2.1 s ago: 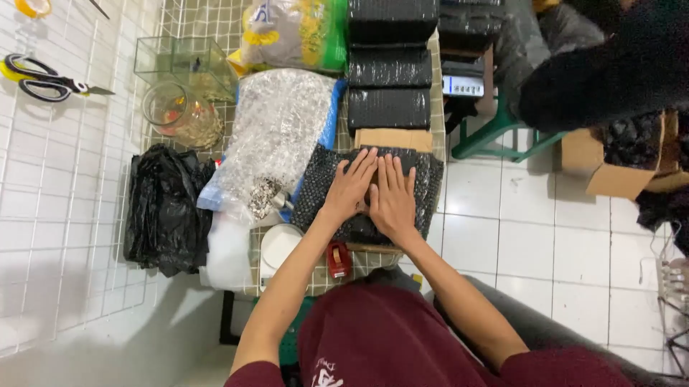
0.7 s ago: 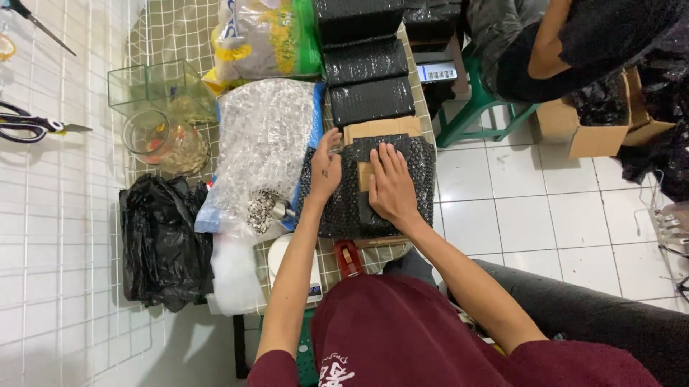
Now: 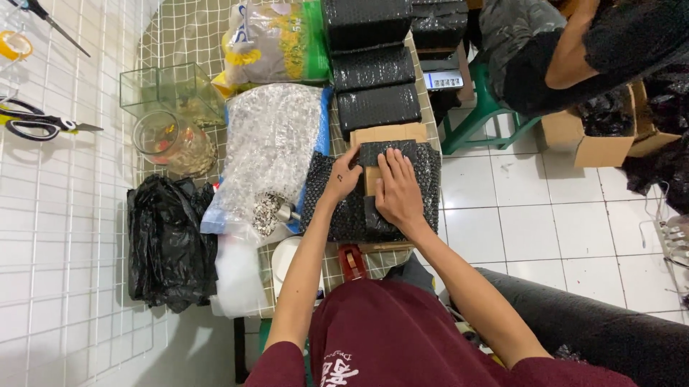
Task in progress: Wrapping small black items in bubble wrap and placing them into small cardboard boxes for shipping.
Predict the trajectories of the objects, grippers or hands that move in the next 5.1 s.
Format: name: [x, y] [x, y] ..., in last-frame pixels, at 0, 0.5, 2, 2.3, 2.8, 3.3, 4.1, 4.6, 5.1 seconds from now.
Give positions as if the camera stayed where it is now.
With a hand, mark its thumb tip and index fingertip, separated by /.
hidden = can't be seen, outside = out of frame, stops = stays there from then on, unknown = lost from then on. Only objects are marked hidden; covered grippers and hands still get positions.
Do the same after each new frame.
left hand: [360, 165]/[360, 140] [374, 165]/[366, 137] [370, 147]/[370, 151] [369, 145]/[374, 148] [363, 138]/[368, 134] [366, 144]/[374, 145] [374, 152]/[374, 145] [377, 156]/[368, 156] [375, 172]/[372, 164]
right hand: [379, 179]/[379, 155] [371, 180]/[374, 154] [366, 181]/[376, 151] stops

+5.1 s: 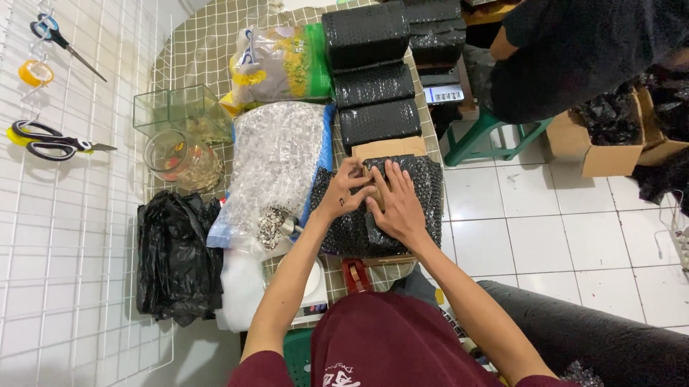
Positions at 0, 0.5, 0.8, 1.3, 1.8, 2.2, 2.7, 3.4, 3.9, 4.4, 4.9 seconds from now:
left hand: [375, 187]/[373, 180] [356, 173]/[371, 174] [350, 176]/[360, 164] [365, 187]/[368, 164] [352, 176]/[364, 162] [363, 201]/[353, 183] [380, 230]/[363, 230] [381, 229]/[376, 229] [382, 230]/[376, 228] [383, 229]/[382, 222] [380, 225]/[377, 208]
right hand: [366, 199]/[373, 167] [366, 198]/[373, 172] [367, 197]/[371, 174] [371, 197]/[371, 176] [364, 200]/[369, 171] [366, 197]/[370, 177] [368, 195]/[371, 175] [369, 193]/[371, 175] [378, 194]/[373, 176] [380, 193]/[375, 175] [373, 195]/[373, 174]

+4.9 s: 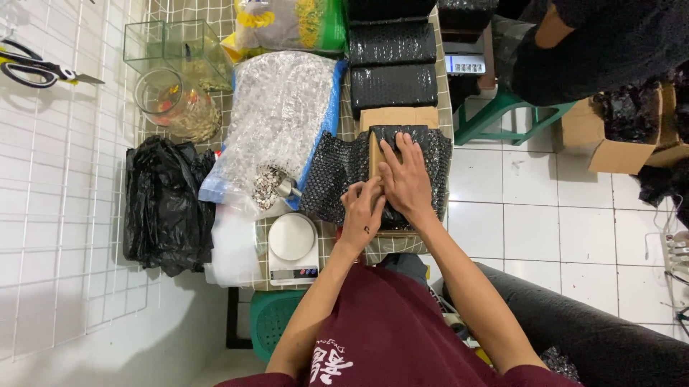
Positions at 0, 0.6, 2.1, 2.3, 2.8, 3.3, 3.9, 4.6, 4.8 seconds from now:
black bubble wrap sheet around a small box: [378, 177] [379, 178] [374, 177] [378, 175] [398, 177] [407, 173] stops
left hand: [382, 196]/[381, 178] [381, 191]/[367, 171] [332, 171]/[320, 168] [326, 182]/[329, 168] [373, 176]/[376, 164] [406, 178]/[415, 177] [411, 179]/[413, 190] [425, 173]/[404, 141] [421, 170]/[411, 145]
right hand: [379, 163]/[381, 142] [364, 171]/[381, 142] [363, 171]/[381, 143] [364, 170]/[381, 142] [371, 166]/[381, 143] [401, 160]/[398, 140] [391, 162]/[401, 134] [412, 159]/[433, 130] [426, 150]/[450, 130]

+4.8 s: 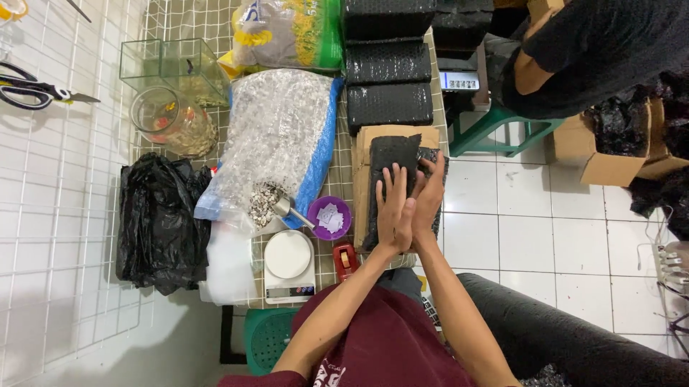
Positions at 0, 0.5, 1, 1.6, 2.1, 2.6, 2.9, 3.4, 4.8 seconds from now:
left hand: [417, 195]/[406, 168] [424, 207]/[411, 171] [424, 213]/[410, 171] stops
right hand: [421, 172]/[444, 153] [410, 154]/[422, 154] [413, 151]/[420, 153] [416, 154]/[423, 158] [421, 151]/[425, 157] [428, 164]/[428, 174] [422, 212]/[425, 206] [422, 204]/[422, 205] [423, 210]/[416, 165]

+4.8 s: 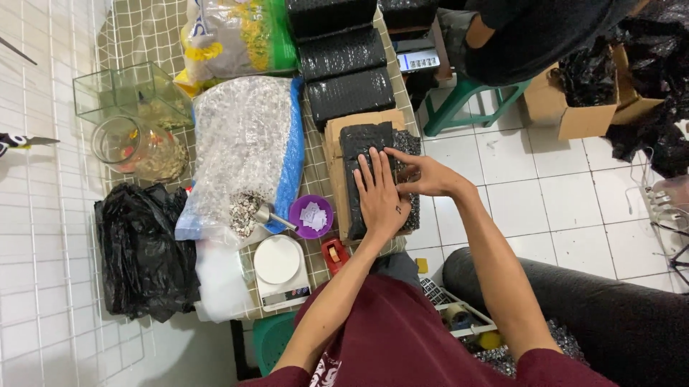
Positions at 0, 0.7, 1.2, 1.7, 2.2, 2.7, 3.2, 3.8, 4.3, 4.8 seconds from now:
left hand: [401, 195]/[382, 152] [401, 200]/[381, 153] [400, 187]/[381, 150] [386, 218]/[381, 152] [381, 222]/[377, 148] [387, 224]/[380, 148] [389, 223]/[380, 146] [395, 222]/[382, 146] stops
right hand: [395, 190]/[381, 148] [394, 191]/[382, 152] [398, 191]/[386, 150] [393, 193]/[382, 148] [391, 193]/[380, 148] [393, 192]/[381, 149] [394, 189]/[396, 135] [398, 204]/[401, 181] [399, 205]/[398, 186] [404, 154]/[400, 162]

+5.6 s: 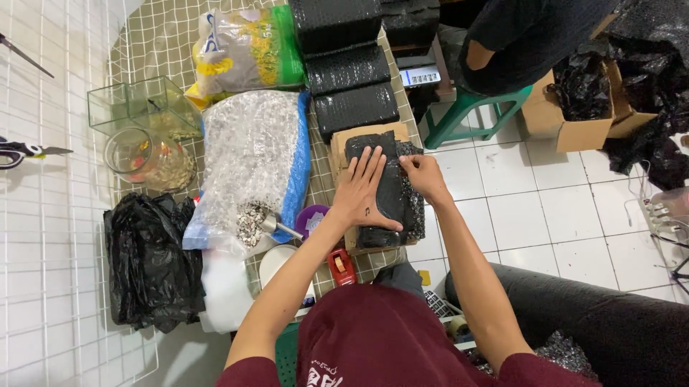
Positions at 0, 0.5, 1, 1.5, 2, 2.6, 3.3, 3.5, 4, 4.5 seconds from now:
black bubble wrap sheet around a small box: [384, 189] [385, 189] [386, 189] [387, 191] [390, 191] [401, 190] [408, 189] stops
right hand: [401, 160]/[400, 163] [399, 159]/[399, 161] [397, 203]/[409, 187] [399, 210]/[406, 191] [434, 192]/[423, 209] [460, 185]/[446, 183] [437, 163]/[436, 159] [436, 158]/[433, 155] [433, 156]/[426, 152] [418, 158]/[411, 142]

